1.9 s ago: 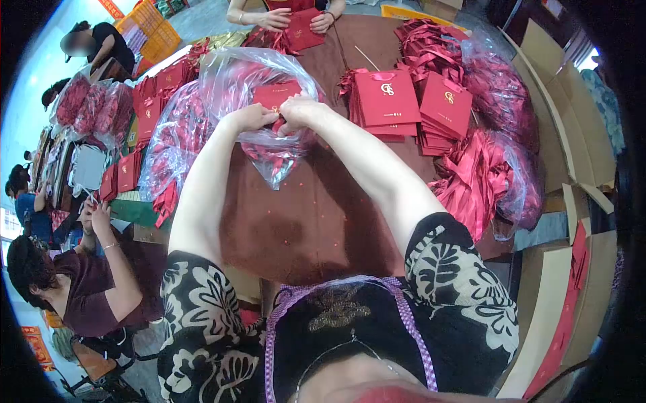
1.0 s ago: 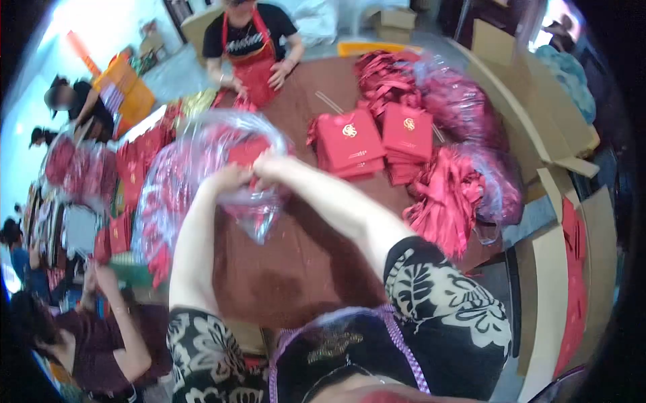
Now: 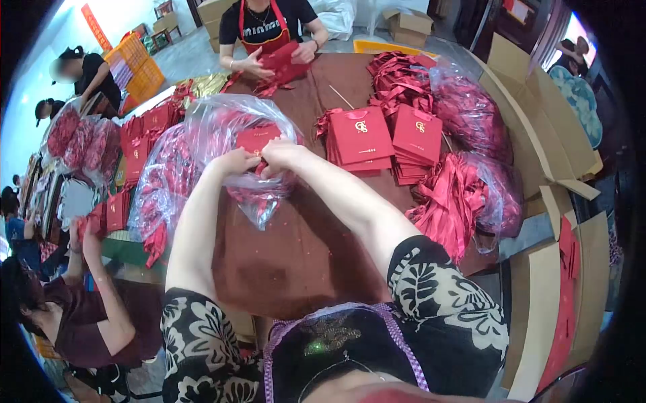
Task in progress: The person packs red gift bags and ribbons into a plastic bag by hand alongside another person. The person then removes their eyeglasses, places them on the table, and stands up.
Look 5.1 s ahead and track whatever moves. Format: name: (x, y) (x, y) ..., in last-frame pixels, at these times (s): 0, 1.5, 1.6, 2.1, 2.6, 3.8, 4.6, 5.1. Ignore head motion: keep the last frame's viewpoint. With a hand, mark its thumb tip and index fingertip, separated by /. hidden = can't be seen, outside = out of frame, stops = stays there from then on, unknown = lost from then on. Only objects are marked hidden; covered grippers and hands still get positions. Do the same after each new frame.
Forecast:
clear plastic bag: (247, 156) (247, 150) (245, 150) (247, 151) (248, 154) (248, 158) (259, 169) (257, 166)
right hand: (267, 181)/(273, 162) (267, 182)/(268, 165) (269, 179)/(266, 164) (267, 181)/(271, 165) (267, 180)/(272, 162) (268, 177)/(271, 158) (269, 162)/(271, 156) (277, 157)/(274, 154)

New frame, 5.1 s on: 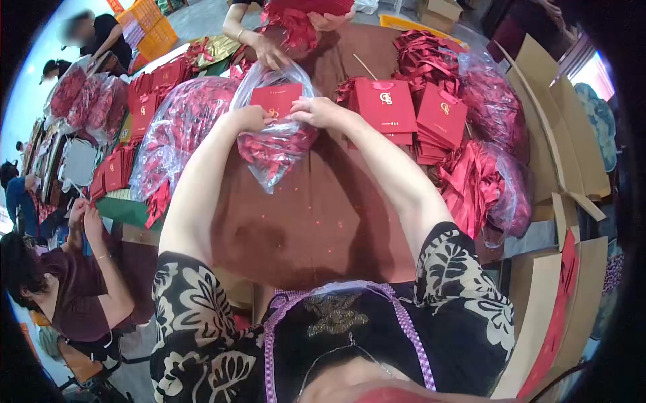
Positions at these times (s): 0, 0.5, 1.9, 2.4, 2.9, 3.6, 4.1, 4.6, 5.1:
stack of red gift bags: (311, 8) (311, 8) (254, 96) (248, 82) (234, 66) (261, 94) (268, 96) (282, 97) (288, 102)
left hand: (273, 121)/(271, 121) (268, 123)/(266, 122) (263, 131)/(259, 131) (270, 130)/(271, 120) (269, 131)/(270, 124) (269, 139)/(267, 137) (254, 139)/(243, 136) (280, 105)/(284, 97) (285, 107)/(287, 101)
right hand: (295, 119)/(292, 115) (308, 104)/(306, 100) (274, 105)/(271, 97) (271, 76)/(266, 72) (255, 57)/(255, 55) (270, 107)/(271, 100) (276, 113)/(274, 105) (287, 118)/(287, 110) (323, 119)/(320, 103)

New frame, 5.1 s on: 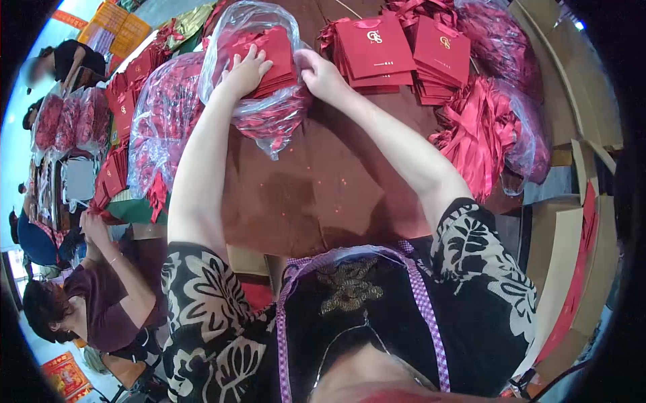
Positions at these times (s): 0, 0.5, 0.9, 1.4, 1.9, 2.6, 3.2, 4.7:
clear plastic bag: (258, 83) (258, 82) (258, 86) (273, 84) (268, 76) stops
left hand: (262, 66)/(264, 59) (267, 67)/(262, 53) (264, 70)/(265, 57) (259, 72)/(264, 61) (263, 69)/(264, 57) (265, 70)/(239, 53) (265, 71)/(242, 58) (262, 75)/(252, 62)
right hand: (305, 70)/(298, 53) (312, 59)/(299, 50) (311, 57)/(312, 57) (295, 78)/(295, 70) (256, 52)/(250, 49) (269, 61)/(263, 52) stops

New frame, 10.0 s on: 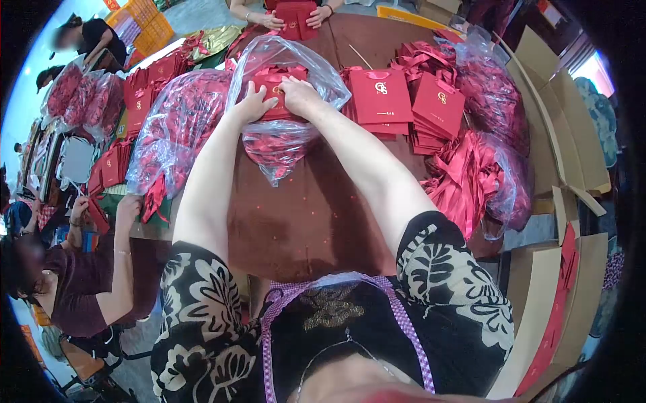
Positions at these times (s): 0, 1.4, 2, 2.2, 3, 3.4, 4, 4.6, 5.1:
left hand: (276, 101)/(261, 87) (276, 110)/(279, 100) (277, 109)/(279, 98) (275, 108)/(280, 100) (273, 105)/(264, 90) unknown

